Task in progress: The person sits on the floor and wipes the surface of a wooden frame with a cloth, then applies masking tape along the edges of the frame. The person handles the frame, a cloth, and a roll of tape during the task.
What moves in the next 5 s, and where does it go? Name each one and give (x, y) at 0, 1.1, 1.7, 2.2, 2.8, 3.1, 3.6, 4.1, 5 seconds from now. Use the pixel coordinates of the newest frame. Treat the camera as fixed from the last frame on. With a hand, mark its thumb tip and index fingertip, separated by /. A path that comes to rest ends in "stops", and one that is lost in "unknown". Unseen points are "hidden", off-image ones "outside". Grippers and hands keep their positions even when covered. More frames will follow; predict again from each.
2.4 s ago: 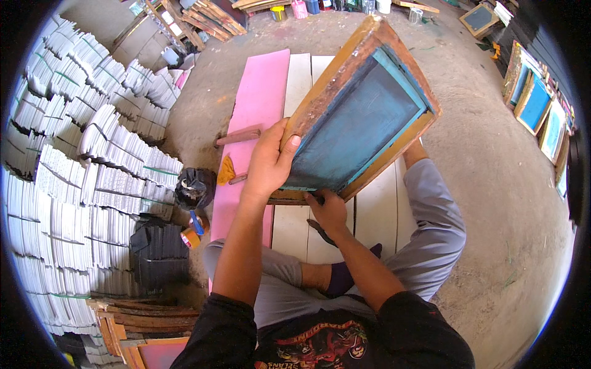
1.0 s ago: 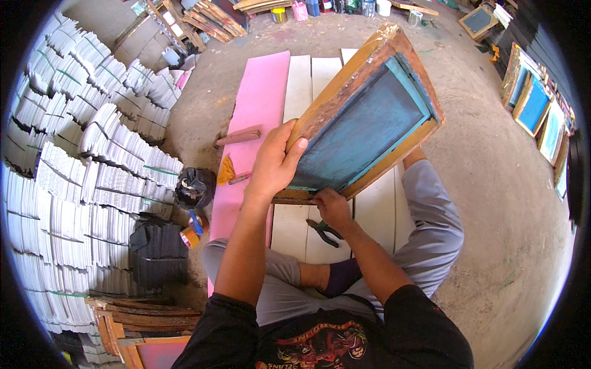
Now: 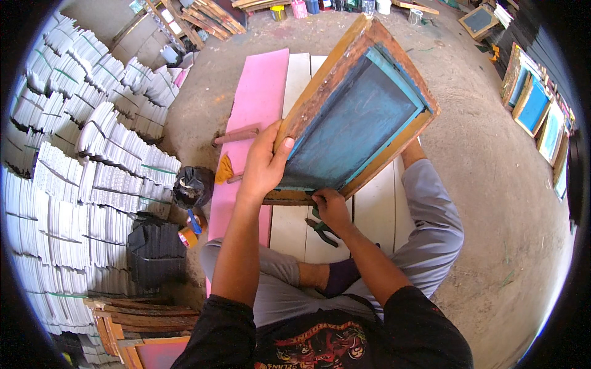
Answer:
wooden screen-printing frame with blue mesh: (349, 123) (348, 123) (348, 121) (317, 119) (278, 131) (273, 131) (285, 128) (275, 136) (293, 141)
dark green cloth: (321, 221) (331, 221) (326, 216) (296, 213) (214, 205) (222, 207) (202, 191) (298, 205) (326, 239)
left hand: (292, 138)/(287, 123) (292, 139)/(287, 123) (287, 137)/(282, 121) (259, 152)/(259, 138) (245, 167)/(251, 155) (246, 166)/(254, 155) (255, 172)/(251, 164) (237, 179)/(236, 168) (236, 190)/(237, 176)
right hand: (315, 197)/(316, 194) (322, 199)/(322, 196) (325, 195)/(322, 192) (288, 193)/(287, 188) (189, 190)/(188, 187) (196, 199)/(183, 184) (200, 179)/(188, 173) (319, 191)/(311, 189) (321, 219)/(320, 206)

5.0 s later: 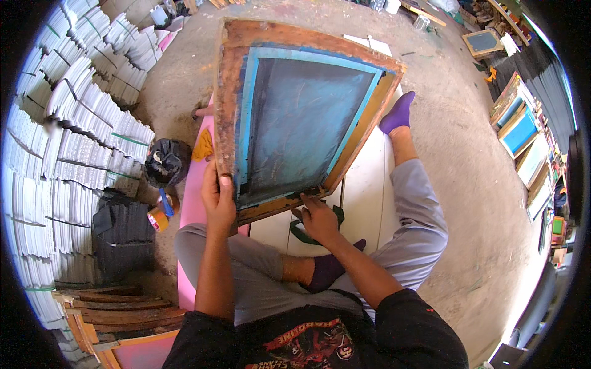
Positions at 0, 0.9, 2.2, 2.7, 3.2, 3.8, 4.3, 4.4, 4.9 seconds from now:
wooden screen-printing frame with blue mesh: (297, 125) (322, 125) (313, 117) (321, 119) (318, 125) (317, 118) (334, 116) (333, 117) (350, 126)
dark green cloth: (309, 231) (311, 233) (253, 192) (273, 196) (326, 175) (329, 176) (318, 185) stops
left hand: (225, 173)/(225, 156) (252, 178)/(245, 155) (235, 156)/(236, 137) (240, 160)/(241, 141) (239, 167)/(240, 147) (241, 155)/(240, 136) (257, 152)/(255, 130) (257, 155)/(255, 133) (269, 166)/(266, 140)
right hand: (305, 209)/(305, 195) (297, 199)/(301, 198) (256, 210)/(253, 203) (255, 214)/(257, 206) (335, 181)/(338, 173) (342, 171)/(344, 166) (327, 186)/(329, 187) (330, 185)/(331, 186) (329, 190)/(329, 186)

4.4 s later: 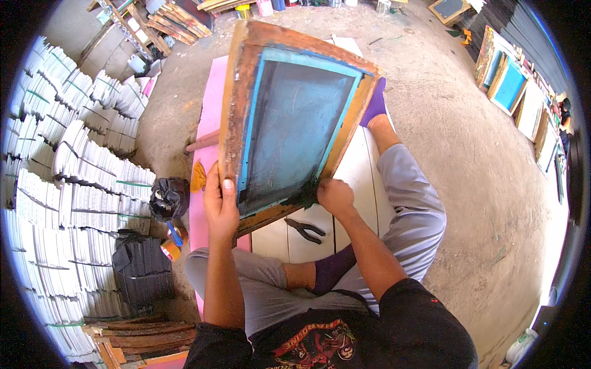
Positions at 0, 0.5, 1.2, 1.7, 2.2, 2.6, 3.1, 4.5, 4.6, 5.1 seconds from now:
wooden screen-printing frame with blue mesh: (292, 127) (309, 131) (306, 133) (305, 129) (303, 130) (294, 135) (304, 134) (303, 134) (304, 133) (293, 137)
dark green cloth: (307, 194) (311, 192) (306, 197) (277, 185) (263, 204) (309, 188) (318, 196) (305, 212) (304, 212) (315, 228)
left hand: (229, 177)/(226, 158) (241, 184)/(236, 162) (237, 189)/(233, 169) (235, 184)/(233, 163) (234, 179)/(233, 158) (224, 191)/(222, 170) (231, 188)/(229, 164) (228, 187)/(227, 163) (228, 188)/(227, 165) (217, 188)/(216, 168)
right hand: (321, 190)/(323, 190) (322, 195)/(322, 191) (313, 201)/(310, 197) (285, 186)/(285, 178) (263, 223)/(257, 216) (309, 205)/(308, 197) (323, 203)/(322, 202) (310, 208)/(313, 196) (307, 209)/(310, 197) (316, 219)/(325, 212)

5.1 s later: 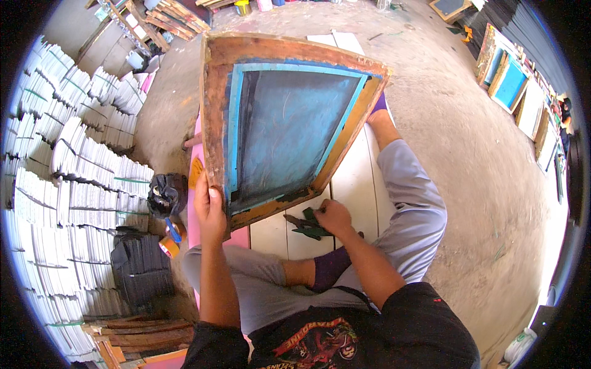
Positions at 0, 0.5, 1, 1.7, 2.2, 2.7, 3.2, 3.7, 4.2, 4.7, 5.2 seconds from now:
wooden screen-printing frame with blue mesh: (288, 132) (283, 135) (294, 136) (308, 140) (308, 142) (307, 143) (311, 138) (316, 143) (318, 138) (326, 138) (315, 129)
dark green cloth: (312, 224) (316, 212) (308, 198) (306, 200) (306, 200) (314, 199) (312, 196) (317, 214) (313, 196) (319, 216) (325, 201)
left hand: (212, 185)/(211, 165) (210, 192)/(209, 171) (221, 206)/(217, 180) (234, 209)/(231, 183) (234, 207)/(231, 183) (235, 209)/(232, 182) (236, 205)/(233, 179) (244, 203)/(239, 176) (245, 197)/(238, 171) (251, 197)/(243, 172) (240, 185)/(231, 162)
right hand: (313, 215)/(322, 208) (316, 218)/(321, 200) (317, 204)/(319, 189) (319, 213)/(320, 187) (316, 208)/(321, 189) (321, 208)/(327, 187) (320, 198)/(321, 193) (322, 199)/(324, 190) (317, 198)/(319, 194) (321, 199)/(323, 195) (331, 205)/(332, 199)

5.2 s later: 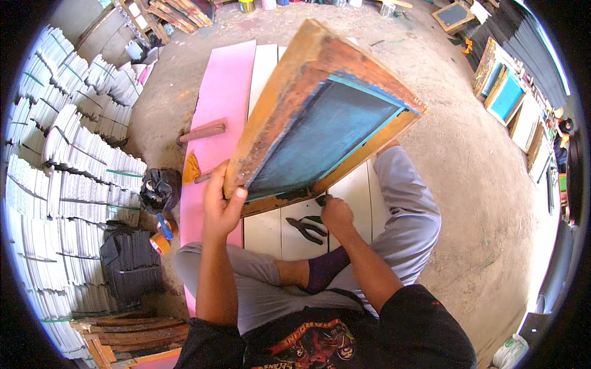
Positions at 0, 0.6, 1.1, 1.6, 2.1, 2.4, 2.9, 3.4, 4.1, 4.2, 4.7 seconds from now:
wooden screen-printing frame with blue mesh: (321, 132) (229, 111) (244, 108) (236, 119) (260, 147) (283, 167) (288, 172) (284, 168) stops
dark green cloth: (320, 203) (322, 177) (329, 177) (311, 211) (346, 185) (351, 195) (362, 160) (275, 148) (206, 195) (217, 202) (209, 209)
black pliers: (306, 230) (306, 230) (306, 230) (306, 215) (353, 172) (349, 178) (378, 145) (268, 116) (217, 169) (225, 174) (213, 192)
left hand: (243, 184)/(233, 159) (164, 178)/(155, 159) (170, 173)/(171, 158) (176, 174)/(175, 160) (207, 172)/(215, 171) (228, 172)/(237, 175) (241, 170)/(241, 174) (251, 155)/(264, 144) (186, 206)/(190, 209) (198, 211)/(199, 213) (195, 214)/(192, 213)
right hand: (327, 208)/(327, 202) (326, 191)/(324, 185) (332, 168)/(333, 168) (313, 221)/(318, 209) (356, 172)/(354, 173) (347, 179)/(347, 184) (372, 146)/(371, 144) (254, 116)/(257, 120) (208, 174)/(208, 176) (217, 180)/(218, 182) (215, 199)/(219, 183)

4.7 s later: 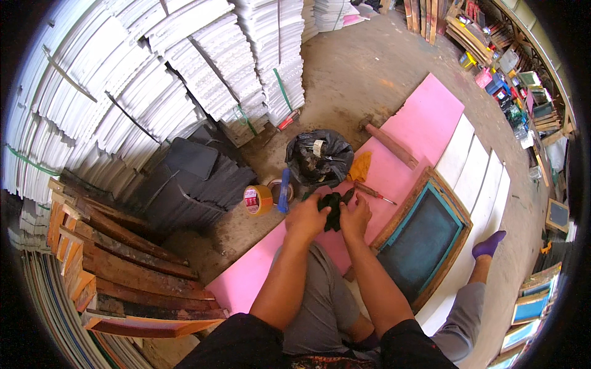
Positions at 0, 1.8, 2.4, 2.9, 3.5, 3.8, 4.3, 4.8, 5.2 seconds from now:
roll of brown tape: (281, 192) (456, 278) (459, 280) (453, 278) (465, 290) (467, 290) (478, 306) (479, 328) (475, 329)
blue utility knife: (284, 190) (428, 280) (435, 281) (424, 254) (432, 293) (446, 304) hidden hidden hidden
left hand: (325, 208)/(316, 200) (430, 277)/(427, 266) (433, 279)/(431, 272) (415, 256)/(411, 247) (428, 286)/(430, 277) (446, 269)/(442, 272) (463, 317)/(487, 281) (457, 342)/(488, 304) (463, 345)/(490, 305)
right hand: (344, 204)/(359, 195) (456, 283)/(451, 283) (458, 288)/(454, 286) (455, 285)/(449, 284) (462, 292)/(458, 292) (467, 296)/(460, 295) (472, 315)/(472, 311) (465, 341)/(470, 334) (466, 338)/(468, 332)

